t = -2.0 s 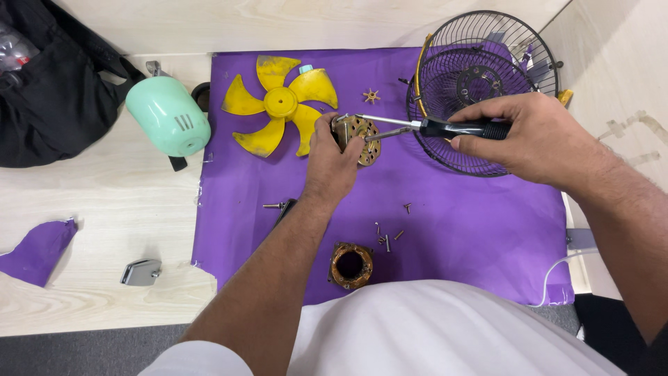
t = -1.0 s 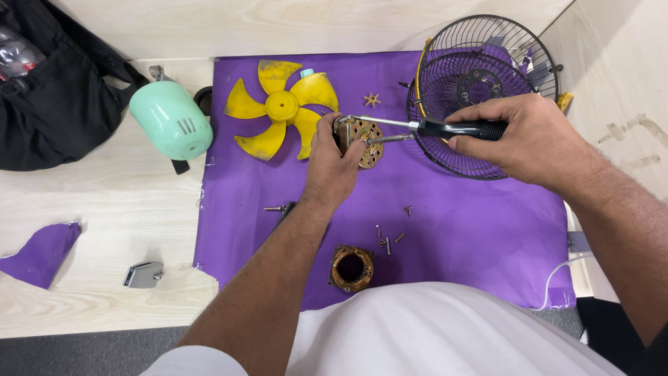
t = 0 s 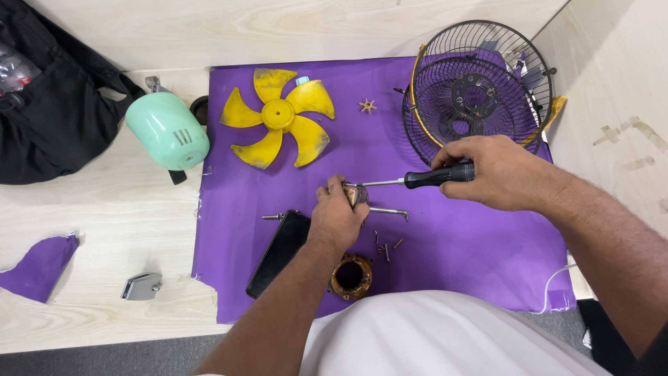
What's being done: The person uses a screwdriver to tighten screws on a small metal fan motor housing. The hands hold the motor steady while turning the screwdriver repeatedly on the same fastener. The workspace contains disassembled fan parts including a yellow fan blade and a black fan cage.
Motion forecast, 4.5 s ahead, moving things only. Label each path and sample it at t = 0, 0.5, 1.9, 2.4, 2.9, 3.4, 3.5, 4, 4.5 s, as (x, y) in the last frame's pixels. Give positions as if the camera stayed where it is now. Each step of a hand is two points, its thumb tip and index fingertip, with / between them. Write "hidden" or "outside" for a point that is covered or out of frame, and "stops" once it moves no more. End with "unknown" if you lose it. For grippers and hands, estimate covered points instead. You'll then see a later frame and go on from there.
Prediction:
black-handled screwdriver: (414, 180) (414, 178) (409, 179) (408, 178) (409, 175) (406, 175) (405, 176) stops
right hand: (441, 192)/(436, 167) (436, 186)/(436, 164) (432, 194)/(437, 171) (428, 189)/(436, 170) (434, 177)/(438, 159) (430, 179)/(440, 164) (428, 178)/(440, 167) (426, 194)/(425, 162) (425, 193)/(427, 170)

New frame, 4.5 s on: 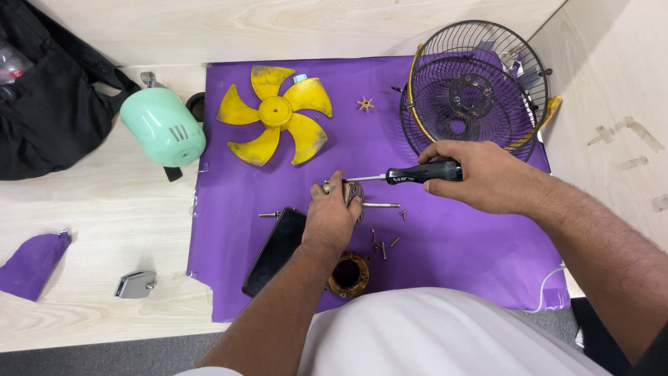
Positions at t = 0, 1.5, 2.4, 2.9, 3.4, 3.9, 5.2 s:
black-handled screwdriver: (399, 175) (406, 177) (414, 158) (422, 136) (416, 136) (412, 140) (407, 164)
metal fan motor housing with shaft: (349, 196) (349, 199) (349, 200) (351, 185) (355, 164) (354, 165) (353, 190)
left hand: (356, 200)/(336, 173) (356, 201)/(340, 173) (354, 200)/(337, 177) (356, 180)/(334, 154) (361, 161)/(338, 133) (359, 161)/(338, 135) (360, 191)/(342, 162)
right hand: (422, 189)/(425, 167) (427, 175)/(433, 175) (440, 159)/(444, 151) (446, 146)/(458, 134) (443, 146)/(450, 133) (443, 159)/(442, 133) (427, 171)/(433, 156)

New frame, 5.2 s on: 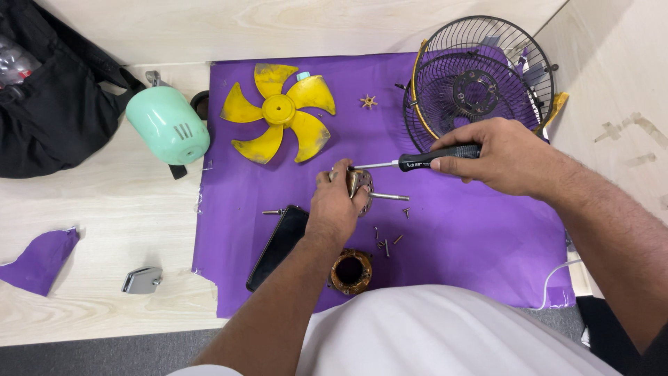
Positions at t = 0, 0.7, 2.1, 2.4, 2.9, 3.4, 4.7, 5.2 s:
black-handled screwdriver: (411, 162) (406, 169) (404, 171) (403, 172) (399, 168) stops
left hand: (364, 189)/(346, 160) (364, 202)/(343, 175) (362, 204)/(343, 177) (362, 202)/(343, 175) (362, 203)/(336, 176) (362, 201)/(336, 180) (364, 204)/(329, 176) (362, 200)/(327, 180)
right hand: (432, 169)/(438, 154) (431, 174)/(434, 157) (426, 157)/(436, 162) (433, 176)/(432, 156) (433, 173)/(432, 147) (423, 161)/(437, 156) (425, 154)/(440, 154) (429, 174)/(435, 147)

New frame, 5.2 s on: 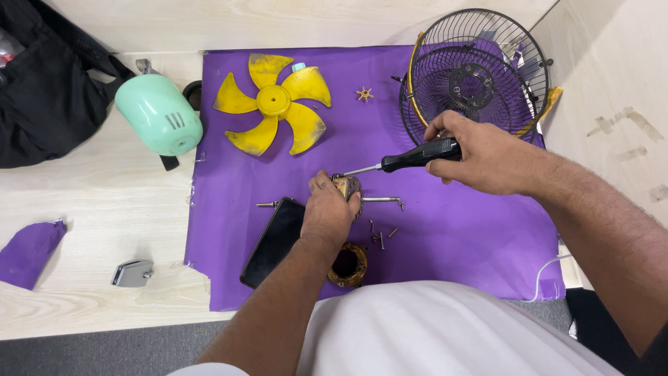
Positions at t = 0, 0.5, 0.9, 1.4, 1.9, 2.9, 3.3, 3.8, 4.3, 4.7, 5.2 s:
left hand: (356, 194)/(321, 174) (357, 194)/(321, 174) (358, 196)/(318, 171) (357, 196)/(321, 175) (357, 196)/(319, 173) (357, 195)/(320, 175) (357, 196)/(320, 174) (356, 194)/(330, 174) (356, 192)/(338, 170) (355, 191)/(335, 168) (355, 192)/(329, 171)
right hand: (425, 168)/(431, 141) (424, 150)/(439, 147) (423, 156)/(440, 149) (419, 150)/(444, 160) (420, 156)/(442, 156) (424, 165)/(434, 154) (421, 170)/(432, 145) (422, 165)/(438, 156) (423, 166)/(433, 149) (425, 166)/(428, 143) (426, 169)/(433, 141)

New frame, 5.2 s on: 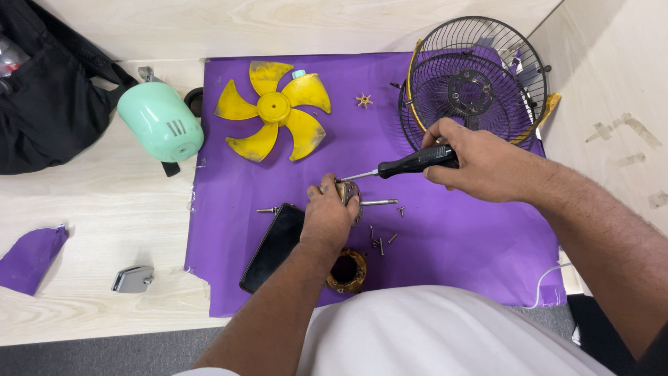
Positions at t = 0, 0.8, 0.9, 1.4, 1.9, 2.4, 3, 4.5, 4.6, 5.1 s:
right hand: (425, 175)/(431, 148) (415, 168)/(423, 148) (412, 160)/(425, 149) (417, 167)/(432, 151) (416, 161)/(426, 143) (420, 169)/(421, 142) (412, 156)/(421, 140) (414, 171)/(429, 157) (415, 171)/(431, 160) (417, 170)/(434, 162)

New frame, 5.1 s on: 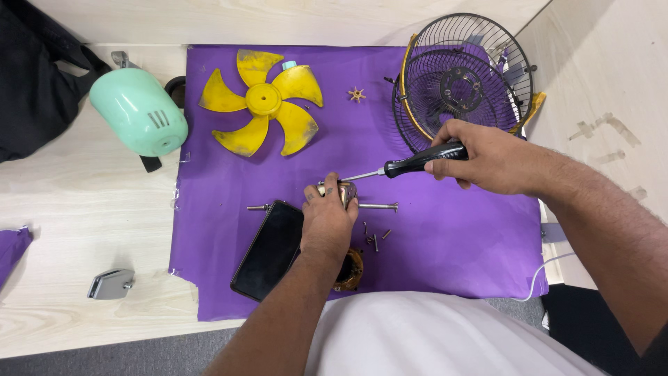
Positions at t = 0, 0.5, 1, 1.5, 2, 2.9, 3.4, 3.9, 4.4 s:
left hand: (353, 202)/(332, 176) (356, 206)/(335, 177) (356, 206)/(337, 178) (352, 207)/(336, 182) (356, 192)/(325, 167) (354, 193)/(319, 170) (347, 207)/(339, 175) (356, 192)/(319, 175) (355, 194)/(319, 174)
right hand: (423, 167)/(439, 159) (423, 158)/(439, 145) (425, 161)/(440, 144) (430, 157)/(440, 145) (425, 155)/(435, 140) (425, 163)/(431, 141) (427, 156)/(434, 144) (426, 158)/(441, 152) (425, 165)/(437, 150)

